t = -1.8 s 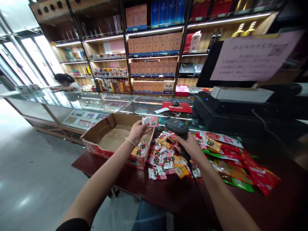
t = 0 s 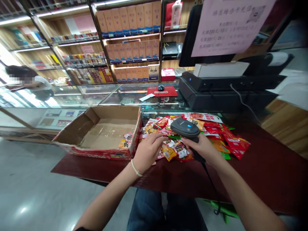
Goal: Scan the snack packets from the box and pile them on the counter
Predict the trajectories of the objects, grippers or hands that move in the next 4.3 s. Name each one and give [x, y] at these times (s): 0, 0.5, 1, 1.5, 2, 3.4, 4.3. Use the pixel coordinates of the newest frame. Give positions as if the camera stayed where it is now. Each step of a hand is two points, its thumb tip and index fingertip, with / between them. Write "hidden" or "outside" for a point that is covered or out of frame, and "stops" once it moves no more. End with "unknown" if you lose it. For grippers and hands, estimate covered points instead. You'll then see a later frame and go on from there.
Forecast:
black handheld barcode scanner: [186, 128] [149, 118] [135, 111] [139, 108] [158, 111] [193, 132] [181, 124]
pink and white snack packet: [128, 138] [128, 138] [127, 134] [128, 132] [125, 105] [164, 135] hidden
left hand: [161, 144]/[167, 138] [117, 126]/[120, 123] [123, 136]/[129, 131] [127, 135]/[126, 135] [127, 111]/[126, 112] [164, 138]/[167, 138] [139, 124]/[143, 119]
right hand: [180, 138]/[188, 147] [145, 127]/[153, 131] [134, 118]/[137, 118] [137, 115]/[142, 115] [154, 119]/[160, 120] [189, 139]/[193, 140] [177, 132]/[181, 136]

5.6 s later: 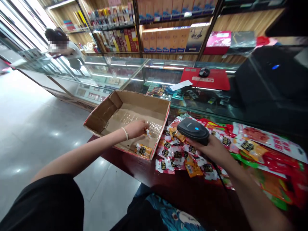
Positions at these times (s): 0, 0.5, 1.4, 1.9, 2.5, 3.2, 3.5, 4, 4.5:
black handheld barcode scanner: [193, 130] [218, 140] [264, 172] [262, 170] [225, 147] [167, 113] [170, 115] [178, 117] [214, 149]
orange and white snack packet: [147, 132] [165, 124] [208, 136] [196, 153] hidden hidden hidden hidden hidden
orange and white snack packet: [143, 151] [143, 151] [143, 151] [143, 151] [143, 151] [143, 151] [144, 151] [145, 116] [164, 128]
left hand: [144, 132]/[147, 132] [162, 122]/[166, 116] [203, 137]/[199, 119] [190, 150]/[195, 147] [156, 131]/[161, 126] [140, 146]/[145, 144] [142, 153]/[145, 150] [145, 118]/[147, 114] [166, 134]/[162, 124]
right hand: [188, 141]/[189, 140] [209, 151]/[214, 155] [251, 185]/[247, 176] [250, 180]/[254, 178] [213, 160]/[221, 168] [164, 125]/[169, 124] [166, 126]/[171, 126] [172, 128]/[178, 130] [202, 163]/[208, 167]

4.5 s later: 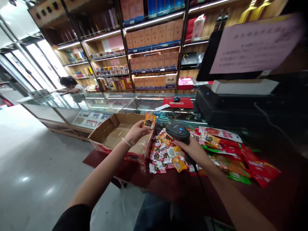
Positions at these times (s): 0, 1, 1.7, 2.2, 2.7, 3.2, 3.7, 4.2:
black handheld barcode scanner: [178, 132] [202, 140] [208, 144] [209, 143] [225, 140] [242, 144] [227, 146] [205, 141]
orange and white snack packet: [149, 122] [177, 130] [170, 134] hidden hidden hidden hidden hidden
orange and white snack packet: hidden hidden hidden hidden hidden hidden [178, 146] [168, 134]
left hand: [152, 128]/[149, 124] [174, 133]/[172, 126] [172, 135]/[168, 128] [182, 154]/[183, 144] [173, 144]/[174, 139] [174, 146]/[174, 141] [186, 156]/[183, 142] [168, 135]/[168, 134]
right hand: [174, 140]/[179, 145] [198, 147]/[200, 145] [203, 151]/[206, 155] [204, 148]/[208, 153] [217, 146]/[215, 150] [233, 151]/[233, 154] [221, 154]/[223, 161] [199, 149]/[202, 152]

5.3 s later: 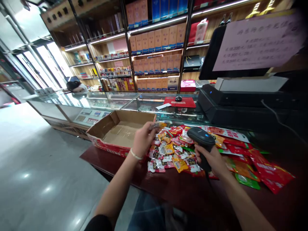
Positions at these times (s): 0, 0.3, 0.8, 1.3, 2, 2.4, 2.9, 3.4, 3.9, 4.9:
black handheld barcode scanner: [201, 138] [191, 138] [215, 133] [238, 135] [197, 144] [199, 143] [205, 142] [218, 138] [257, 136] [195, 145]
orange and white snack packet: [156, 126] [134, 134] [131, 132] stops
pink and white snack packet: hidden hidden hidden [198, 135] [173, 133] [173, 132] [139, 123] [138, 131] [137, 138] [137, 138]
orange and white snack packet: hidden hidden hidden hidden [214, 140] [214, 140] [216, 141] [218, 142] [219, 143] [173, 133]
left hand: [156, 130]/[157, 126] [133, 133]/[136, 125] [176, 133]/[179, 130] [201, 143]/[205, 137] [174, 132]/[173, 130] [175, 132]/[174, 130] [140, 126]/[141, 124] [147, 124]/[148, 121] [213, 145]/[218, 140] [173, 134]/[173, 132]
right hand: [194, 145]/[198, 150] [185, 145]/[188, 148] [207, 140]/[210, 145] [228, 140]/[227, 145] [194, 152]/[196, 146] [194, 151]/[198, 153] [198, 149]/[203, 157] [210, 144]/[213, 149] [244, 140]/[243, 144] [192, 152]/[192, 151]

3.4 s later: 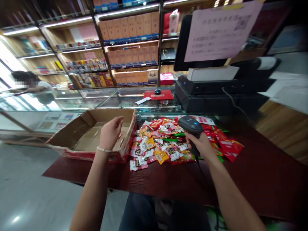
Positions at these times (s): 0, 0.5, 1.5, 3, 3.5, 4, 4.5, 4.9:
black handheld barcode scanner: [191, 126] [220, 120] [173, 136] [186, 128] [192, 127] [177, 135] stops
pink and white snack packet: [116, 130] [116, 137] [116, 137] [116, 137] [116, 137] [116, 137] [116, 137] hidden
orange and white snack packet: [192, 130] [193, 130] [153, 127] [112, 135] stops
pink and white snack packet: hidden hidden hidden hidden [166, 129] [155, 127] [157, 125] [139, 117]
left hand: [123, 122]/[124, 118] [188, 133]/[192, 128] [152, 127]/[153, 126] [154, 130]/[157, 126] [167, 132]/[169, 128] [156, 126]/[155, 124] [158, 128]/[156, 123] [133, 124]/[134, 117]
right hand: [184, 133]/[187, 137] [211, 125]/[210, 128] [170, 143]/[171, 142] [180, 135]/[184, 141] [186, 133]/[188, 136] [173, 141]/[176, 135] [174, 141]/[178, 142] [173, 141]/[178, 147]

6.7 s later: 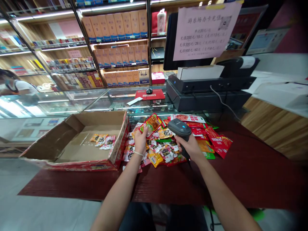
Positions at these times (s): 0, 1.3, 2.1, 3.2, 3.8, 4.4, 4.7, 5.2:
black handheld barcode scanner: [180, 129] [171, 133] [188, 125] [164, 141] [165, 138] [163, 137] [163, 137] [177, 130]
red and yellow snack packet: [151, 124] [96, 122] [98, 139] stops
orange and white snack packet: [166, 133] [166, 133] [166, 133] [141, 127] [141, 126] [90, 138] [91, 141] [92, 148]
left hand: [148, 127]/[149, 127] [96, 131]/[98, 119] [153, 129]/[156, 124] [139, 127]/[140, 126] [145, 127]/[142, 125] [92, 137]/[95, 126] [94, 137]/[99, 131] [140, 128]/[143, 123]
right hand: [174, 136]/[178, 140] [165, 142]/[170, 149] [182, 132]/[182, 135] [161, 149]/[162, 138] [162, 147]/[162, 139] [159, 146]/[165, 152] [158, 146]/[164, 151] [171, 138]/[175, 143]

